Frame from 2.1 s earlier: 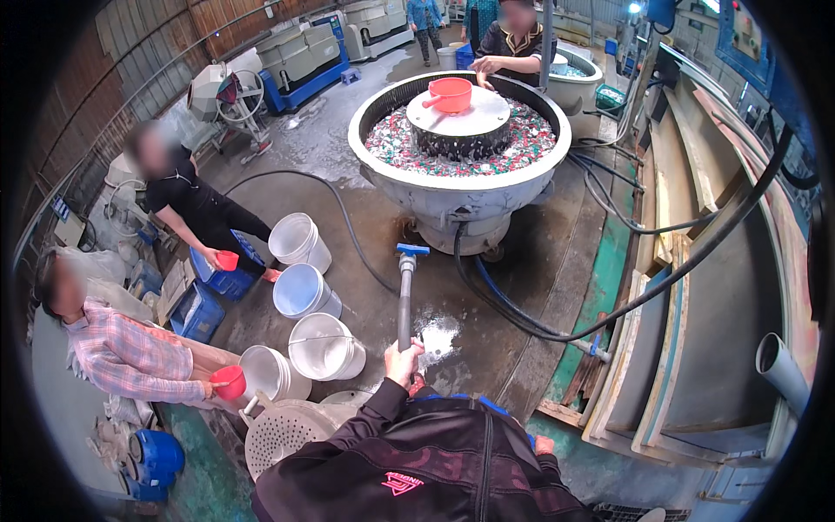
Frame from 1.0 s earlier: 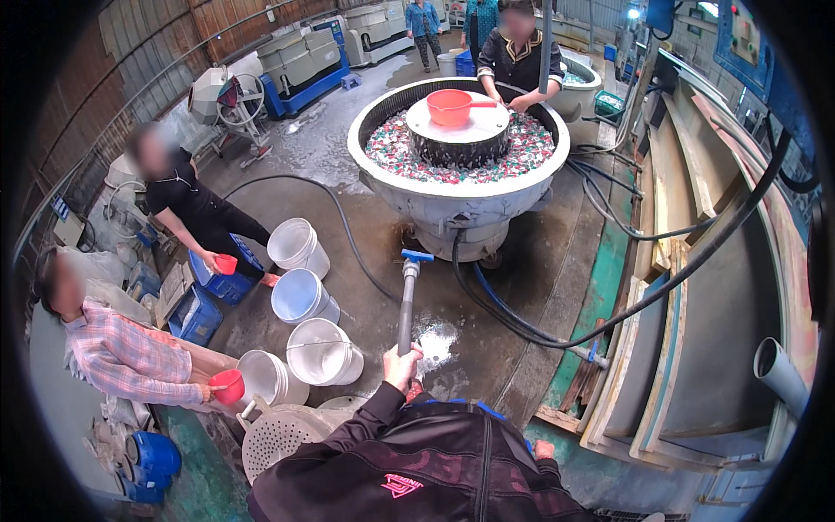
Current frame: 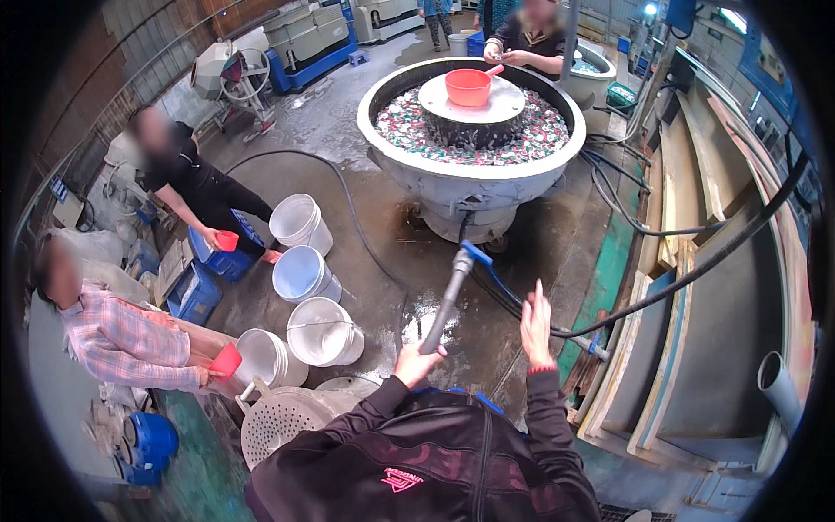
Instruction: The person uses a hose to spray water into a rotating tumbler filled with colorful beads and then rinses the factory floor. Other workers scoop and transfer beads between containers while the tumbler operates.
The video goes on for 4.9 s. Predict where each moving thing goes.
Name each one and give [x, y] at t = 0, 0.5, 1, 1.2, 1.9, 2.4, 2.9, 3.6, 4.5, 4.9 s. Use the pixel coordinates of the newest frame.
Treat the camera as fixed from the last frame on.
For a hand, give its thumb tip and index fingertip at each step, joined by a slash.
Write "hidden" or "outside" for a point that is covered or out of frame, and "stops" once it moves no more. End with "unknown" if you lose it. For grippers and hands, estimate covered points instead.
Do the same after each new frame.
gray hose with blue valve: [441, 317] [420, 283] [417, 221] [403, 198] [399, 196] [363, 227] [340, 201] [358, 178] [337, 165] [347, 132]
left hand: [440, 358]/[442, 354] [415, 316]/[417, 306] [398, 247]/[405, 236] [376, 207]/[386, 194] [396, 224]/[396, 195] [369, 249]/[359, 226] [351, 217]/[337, 200] [364, 195]/[359, 176] [341, 173]/[345, 164] [343, 136]/[354, 133]
right hand: [528, 305]/[539, 283] [454, 201]/[464, 187] [444, 134]/[436, 150] [436, 125]/[428, 125] [508, 344]/[501, 350] [505, 350]/[498, 359] [510, 369]/[508, 377] [503, 374]/[494, 382] [445, 289]/[442, 256] [395, 211]/[396, 220]

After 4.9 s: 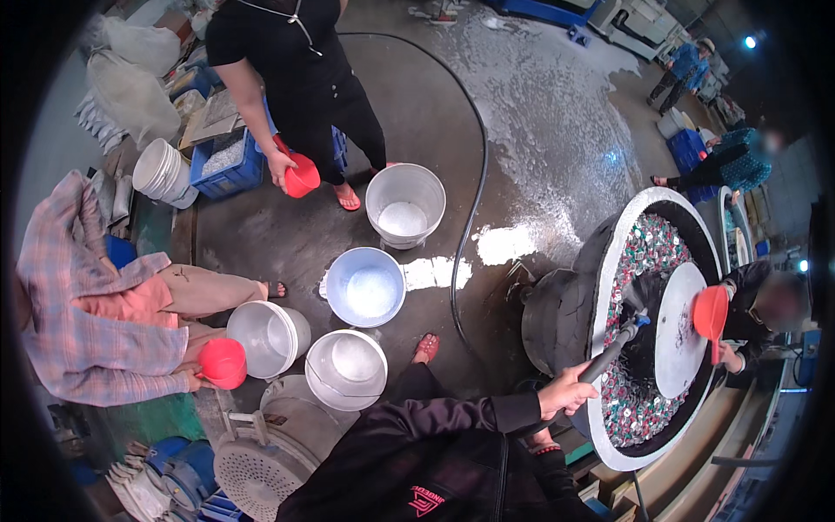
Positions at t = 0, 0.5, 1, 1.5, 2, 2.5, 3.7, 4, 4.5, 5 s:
gray hose with blue valve: [600, 363] [622, 300] [630, 224] [634, 204] [612, 193] [577, 125] [564, 107] [573, 109] [587, 117] [548, 114]
left hand: [596, 394]/[602, 360] [629, 320]/[628, 296] [635, 226]/[633, 222] [639, 206]/[639, 201] [621, 178]/[624, 174] [585, 103]/[586, 110] [571, 97]/[567, 96] [581, 94]/[580, 97] [597, 95]/[599, 104] [551, 113]/[550, 116]
right hand: [530, 403]/[520, 400] [564, 357]/[575, 346] [577, 253]/[581, 258] [569, 239]/[571, 246] [536, 268]/[534, 280] [537, 178]/[536, 187] [538, 138]/[533, 147] [543, 135]/[537, 143] [543, 139]/[538, 146] [534, 146]/[532, 158]

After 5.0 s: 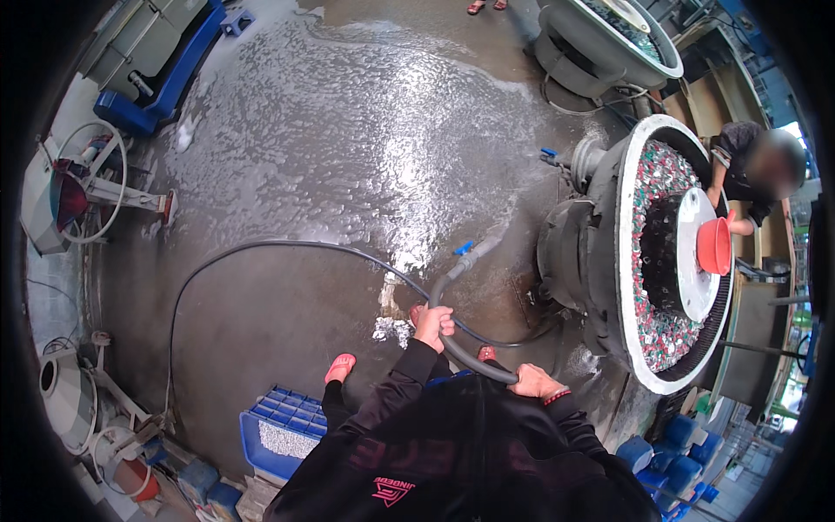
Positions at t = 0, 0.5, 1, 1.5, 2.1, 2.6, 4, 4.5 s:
gray hose with blue valve: [436, 295] [378, 266] [421, 174] [450, 145] [395, 50] [358, 26] [642, 109] [650, 122]
left hand: [449, 309]/[444, 297] [388, 277]/[381, 277] [415, 188]/[412, 187] [443, 159]/[433, 159] [385, 63]/[389, 61] [337, 29]/[354, 27] [625, 106]/[646, 104] [631, 123]/[648, 119]
right hand: [510, 388]/[515, 384] [466, 358]/[471, 358] [460, 283]/[465, 284] [487, 243]/[488, 245] [382, 127]/[388, 129] [414, 49]/[423, 39] [702, 181]/[687, 167] [473, 311]/[468, 313]

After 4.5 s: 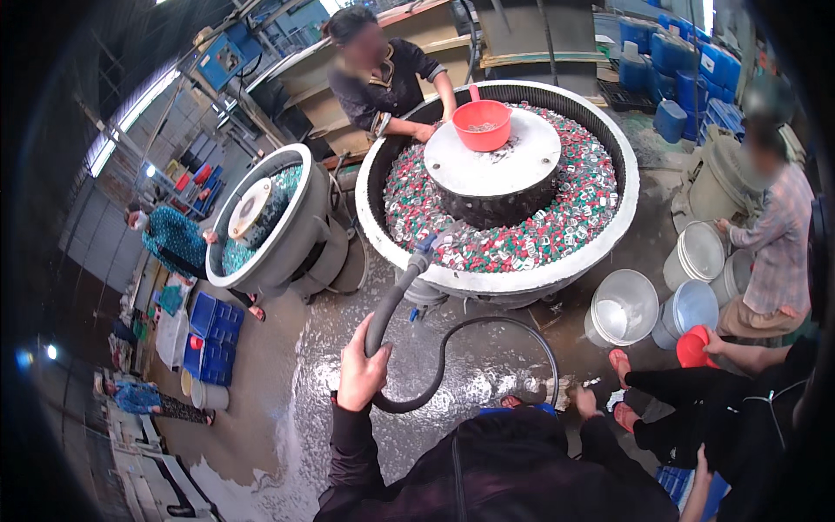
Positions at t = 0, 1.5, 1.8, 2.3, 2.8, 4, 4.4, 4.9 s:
gray hose with blue valve: [381, 317] [391, 309] [430, 295] [342, 281] [436, 293] [417, 275] [513, 220] [464, 263]
left hand: [390, 350]/[378, 316] [390, 338]/[388, 300] [429, 327]/[432, 285] [352, 306]/[345, 279] [436, 321]/[438, 283] [420, 305]/[420, 273] [521, 255]/[512, 219] [472, 293]/[468, 260]
right hand: [572, 395]/[574, 397] [579, 417]/[569, 424] [582, 417]/[572, 425] [586, 426]/[575, 433] [583, 419]/[572, 425] [586, 432]/[576, 439] [579, 435]/[568, 439] [591, 438]/[581, 443]

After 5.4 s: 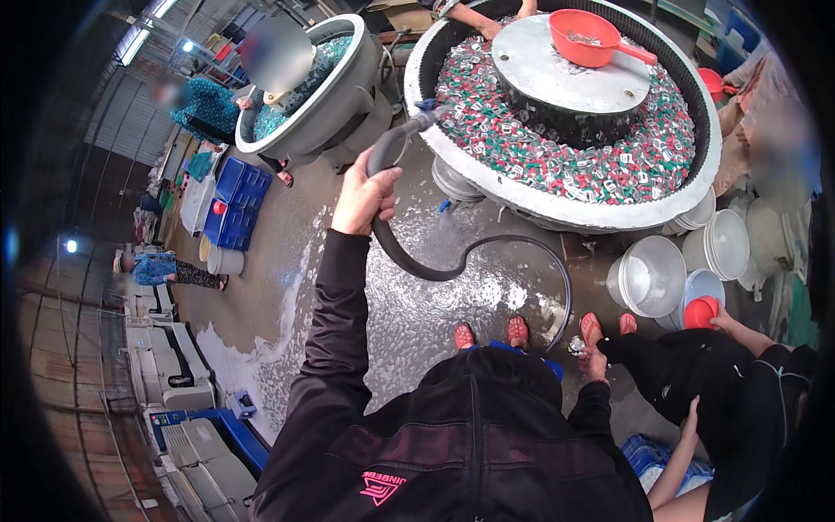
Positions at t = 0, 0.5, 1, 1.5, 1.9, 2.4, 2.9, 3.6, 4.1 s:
gray hose with blue valve: [385, 144] [509, 199] [401, 131] [456, 186] [579, 187] [438, 234] [332, 356] [371, 408] [406, 476]
left hand: [399, 175]/[388, 147] [512, 237]/[520, 192] [418, 159]/[408, 130] [459, 222]/[461, 183] [577, 237]/[575, 184] [450, 266]/[438, 224] [343, 388]/[329, 356] [381, 415]/[378, 410] [411, 476]/[411, 479]
right hand: [594, 345]/[582, 349] [594, 381]/[583, 384] [586, 366]/[574, 369] [589, 373]/[578, 377] [590, 373]/[578, 374] [592, 357]/[590, 364] [527, 301]/[527, 310] [488, 363]/[493, 365] [504, 356]/[500, 342]

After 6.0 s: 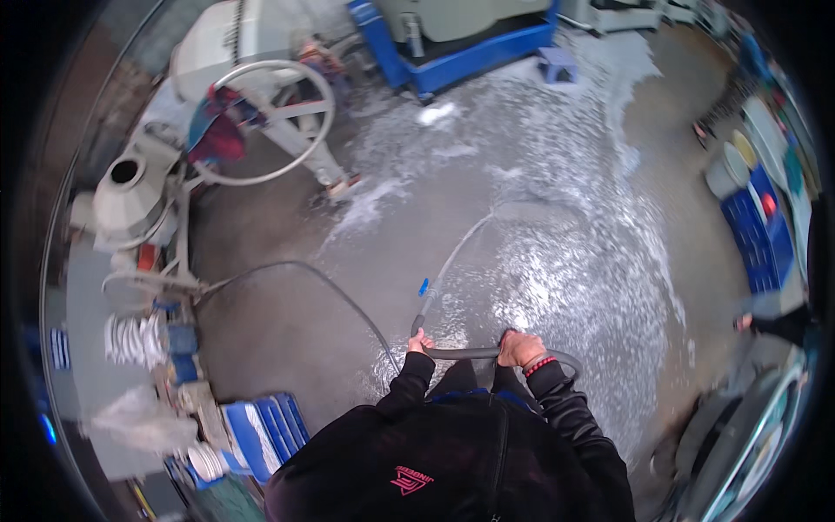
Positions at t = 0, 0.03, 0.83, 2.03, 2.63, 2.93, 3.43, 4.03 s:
gray hose with blue valve: [417, 324] [412, 321] [368, 252] [466, 157] [513, 146] [530, 118] [549, 81] [593, 57]
left hand: [418, 323]/[417, 335] [413, 322]/[413, 335] [378, 260]/[375, 261] [469, 171]/[467, 172] [504, 161]/[507, 162] [529, 134]/[525, 134] [554, 96]/[548, 94] [599, 69]/[594, 68]
right hand: [503, 353]/[510, 349] [500, 350]/[507, 345] [447, 273]/[455, 276] [509, 210]/[514, 221] [522, 189]/[523, 203] [566, 175]/[567, 186] [608, 137]/[610, 146] [640, 109]/[642, 119]

